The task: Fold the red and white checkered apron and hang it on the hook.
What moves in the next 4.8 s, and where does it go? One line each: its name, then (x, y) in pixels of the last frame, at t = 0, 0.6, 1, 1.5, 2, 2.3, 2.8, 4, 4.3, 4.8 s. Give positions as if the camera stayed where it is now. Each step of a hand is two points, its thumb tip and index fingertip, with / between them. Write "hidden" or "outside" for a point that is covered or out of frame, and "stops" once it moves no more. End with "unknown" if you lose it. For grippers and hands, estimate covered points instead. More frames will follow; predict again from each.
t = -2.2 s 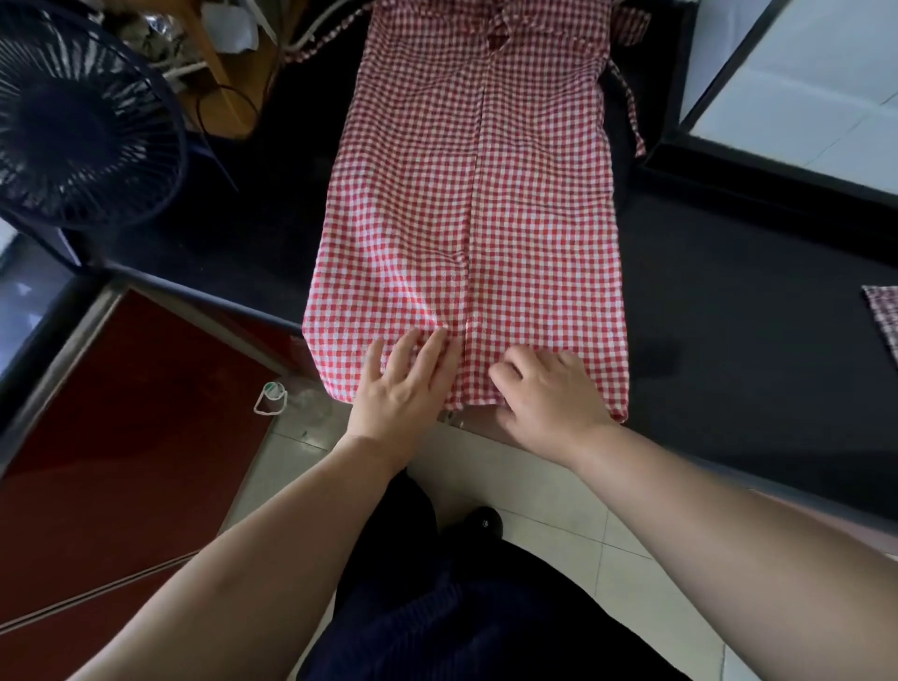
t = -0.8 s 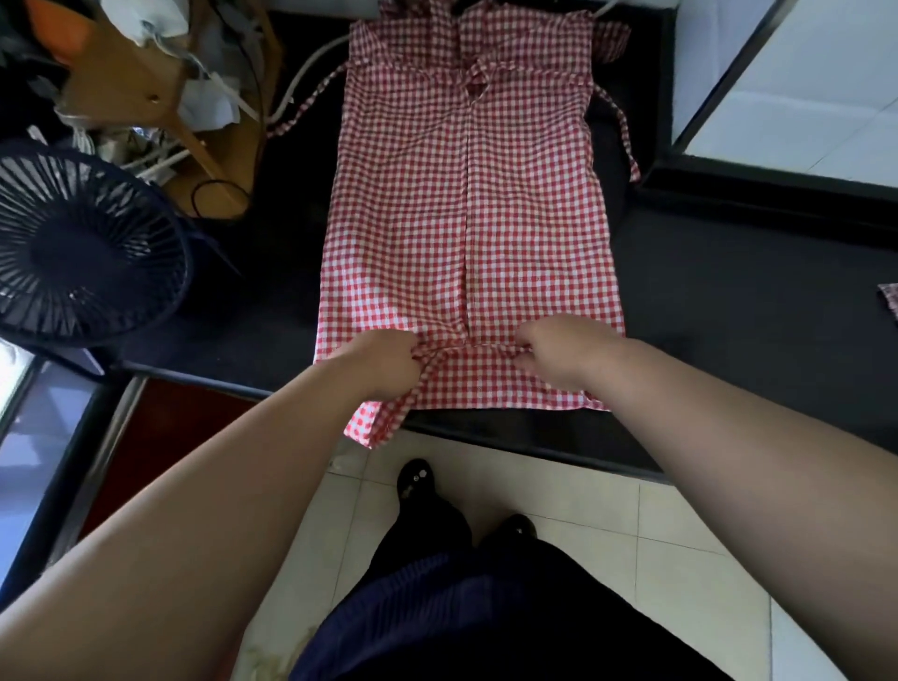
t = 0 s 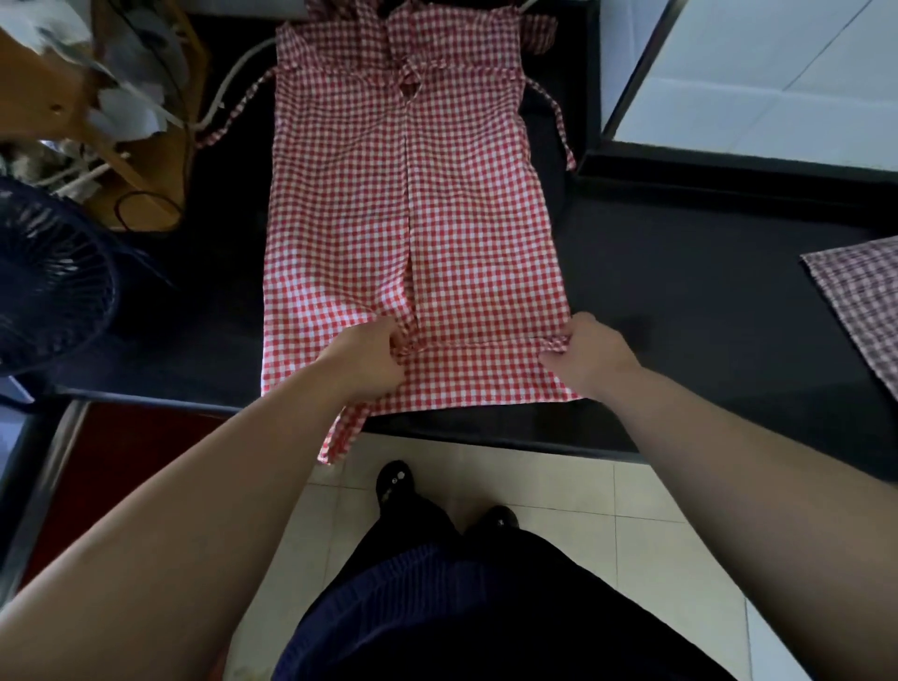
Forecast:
red and white checkered apron: (411, 218) (404, 221) (397, 220) (401, 219) (406, 216) (407, 215) (406, 222) (403, 190) (401, 189) (402, 183)
left hand: (397, 363)/(404, 341) (311, 447)/(316, 368) (268, 361)/(259, 396) (389, 429)/(379, 365) (378, 343)/(357, 280) (371, 353)/(344, 284) (407, 440)/(393, 350) (273, 300)/(258, 323) (300, 314)/(284, 293) (290, 335)/(323, 302)
right hand: (537, 346)/(551, 329) (392, 376)/(382, 335) (384, 384)/(382, 332) (403, 400)/(410, 344) (392, 274)/(417, 300) (408, 277)/(430, 280) (433, 409)/(436, 348) (540, 290)/(552, 309) (508, 302)/(519, 286) (495, 296)/(513, 320)

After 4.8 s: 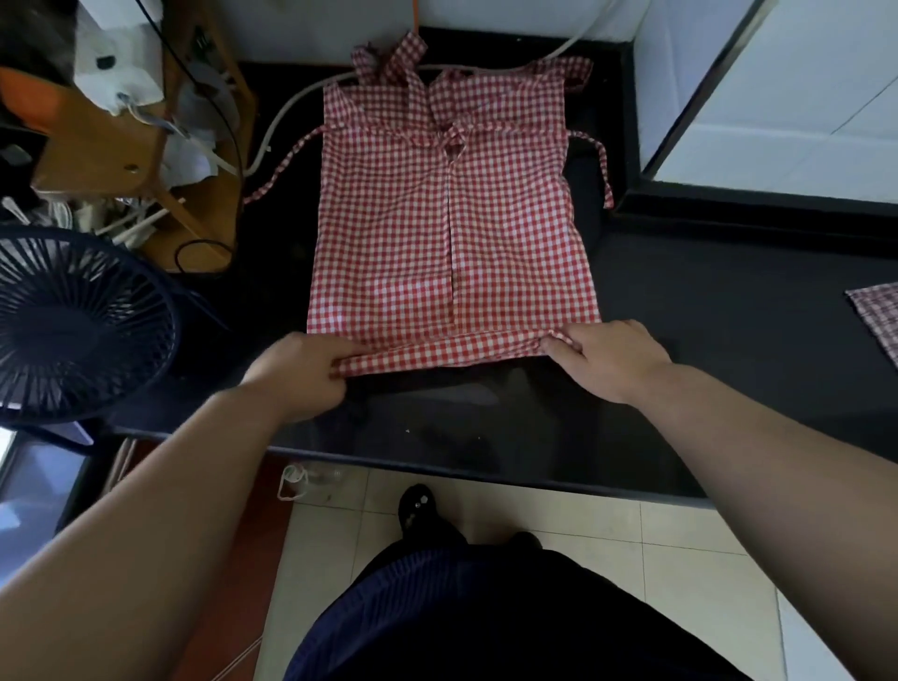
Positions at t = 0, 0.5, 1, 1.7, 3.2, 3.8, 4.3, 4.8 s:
red and white checkered apron: (450, 227) (456, 247) (455, 261) (461, 255) (455, 278) (455, 296) (466, 334) (469, 335)
left hand: (339, 375)/(369, 341) (324, 334)/(315, 347) (347, 355)/(339, 341) (340, 334)/(339, 327) (326, 311)/(322, 314) (415, 374)/(415, 326) (409, 369)/(397, 311) (337, 262)/(316, 249)
right hand: (542, 338)/(559, 361) (577, 357)/(585, 354) (547, 370)/(555, 354) (579, 379)/(583, 363) (569, 353)/(584, 351) (516, 357)/(516, 351) (543, 354)/(544, 334) (591, 256)/(605, 241)

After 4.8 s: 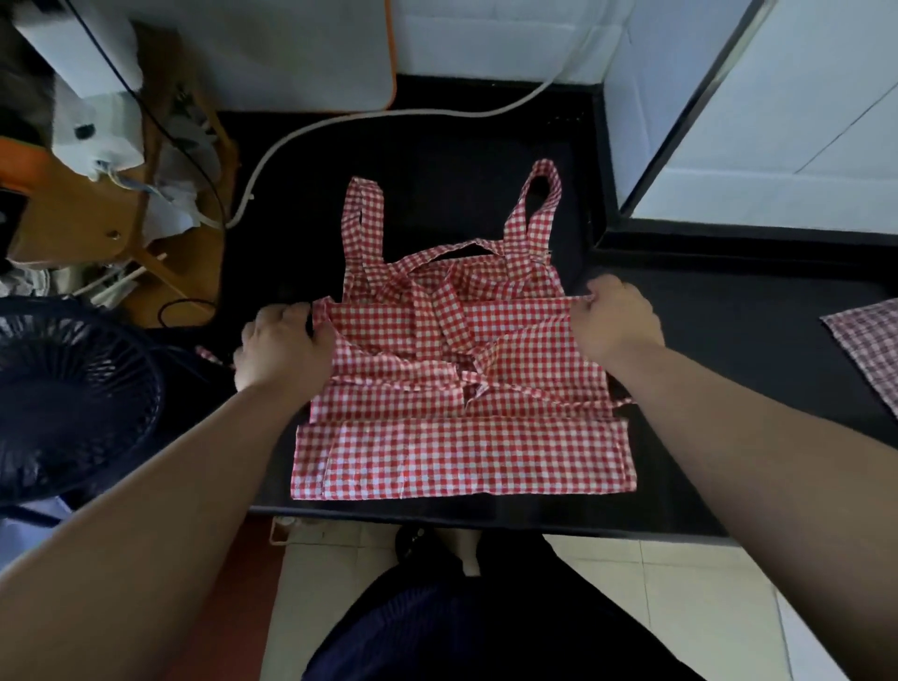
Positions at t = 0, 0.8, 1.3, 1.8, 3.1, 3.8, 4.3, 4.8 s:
red and white checkered apron: (460, 376) (459, 334) (464, 336) (464, 348) (467, 331) (462, 329) stops
left hand: (325, 312)/(303, 297) (353, 193)/(356, 211) (401, 275)/(399, 259) (434, 254)/(426, 242) (431, 370)/(421, 347) (339, 363)/(348, 356) (337, 368)/(325, 341) (408, 481)/(418, 399)
right hand: (576, 295)/(588, 278) (552, 195)/(556, 215) (524, 250)/(523, 253) (475, 239)/(487, 225) (518, 342)/(523, 332) (527, 352)/(535, 357) (570, 371)/(580, 338) (507, 447)/(507, 416)

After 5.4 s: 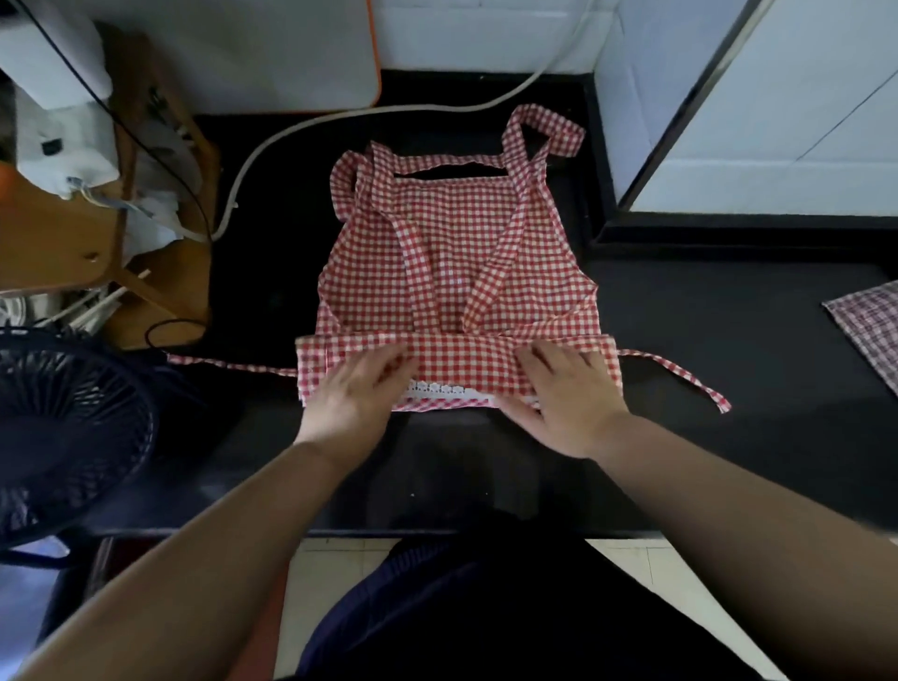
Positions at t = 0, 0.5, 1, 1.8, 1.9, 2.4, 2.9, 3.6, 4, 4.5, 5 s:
red and white checkered apron: (457, 298) (460, 313) (470, 389) (471, 385) (473, 386) (474, 389) (468, 354) (471, 354) (477, 363) (477, 363) (480, 396)
left hand: (393, 391)/(408, 360) (435, 420)/(410, 357) (424, 409)/(412, 375) (471, 455)/(466, 428) (482, 468)/(464, 414) (448, 567)/(428, 458) (423, 400)/(403, 395) (417, 391)/(406, 380) (441, 406)/(420, 343) (423, 355)/(404, 357) (452, 442)/(429, 348)
right hand: (499, 390)/(514, 348) (508, 413)/(514, 346) (507, 364)/(528, 342) (508, 370)/(514, 357) (503, 404)/(507, 366) (526, 530)/(509, 425) (543, 386)/(542, 349) (542, 367)/(551, 357) (526, 421)/(527, 344) (537, 332)/(538, 313) (524, 435)/(517, 348)

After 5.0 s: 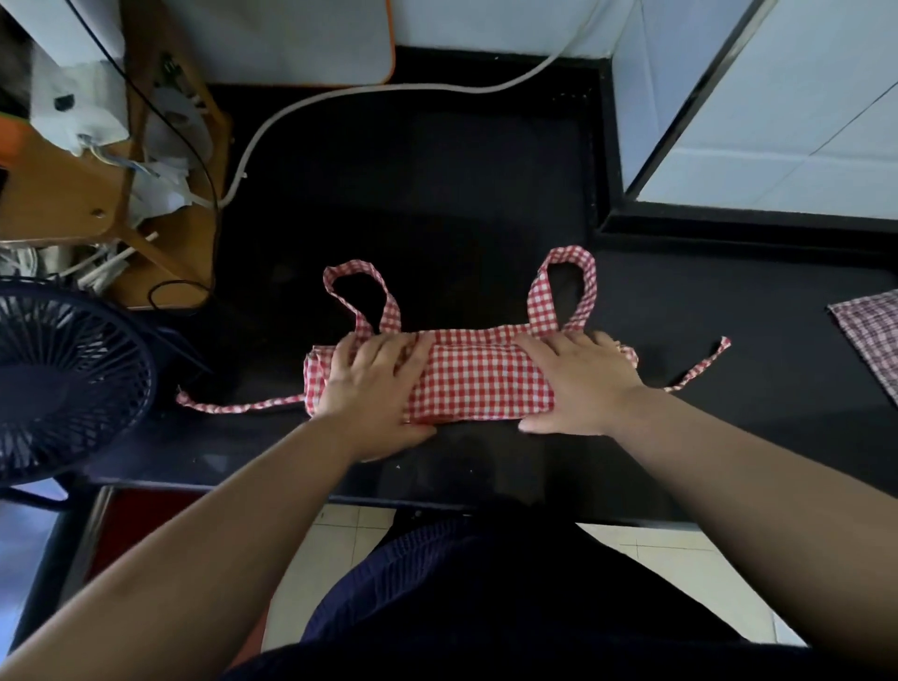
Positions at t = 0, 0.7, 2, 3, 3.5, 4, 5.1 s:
red and white checkered apron: (473, 376) (472, 360) (501, 353) (493, 358) (501, 365) (492, 374) (492, 380)
left hand: (442, 419)/(425, 327) (474, 422)/(462, 347) (417, 393)/(429, 354) (448, 386)/(466, 335) (487, 389)/(489, 372) (478, 344)/(494, 351) (486, 344)/(497, 351)
right hand: (513, 417)/(513, 332) (509, 385)/(515, 332) (446, 389)/(438, 349) (547, 376)/(537, 335) (550, 410)/(524, 345) (490, 391)/(493, 355) (480, 369)/(512, 391)

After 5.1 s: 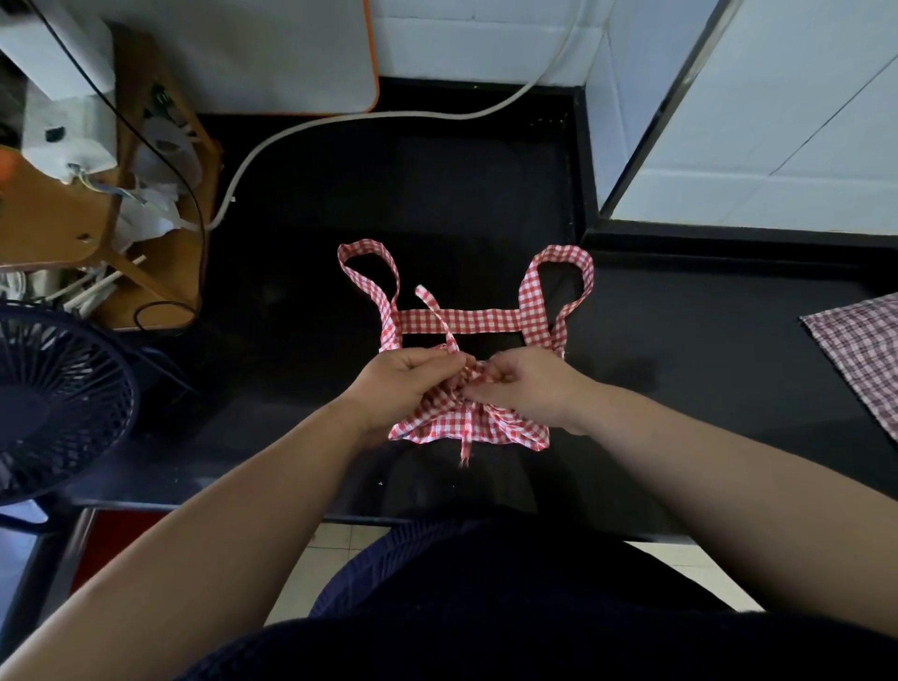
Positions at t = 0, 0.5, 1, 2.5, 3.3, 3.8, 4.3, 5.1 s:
red and white checkered apron: (470, 393) (466, 392) (477, 384) (466, 385) (458, 384) (461, 351) (452, 353) (456, 372)
left hand: (463, 358)/(475, 365) (448, 351)/(457, 349) (402, 357)/(405, 374) (407, 439)/(427, 375) (420, 427)/(438, 364) (422, 389)/(422, 339) (445, 349)/(377, 328) (447, 370)/(420, 331)
right hand: (458, 383)/(490, 404) (493, 352)/(488, 381) (558, 363)/(548, 353) (517, 424)/(491, 380) (508, 404)/(481, 353) (498, 379)/(487, 338) (453, 331)/(498, 316) (462, 353)/(471, 357)

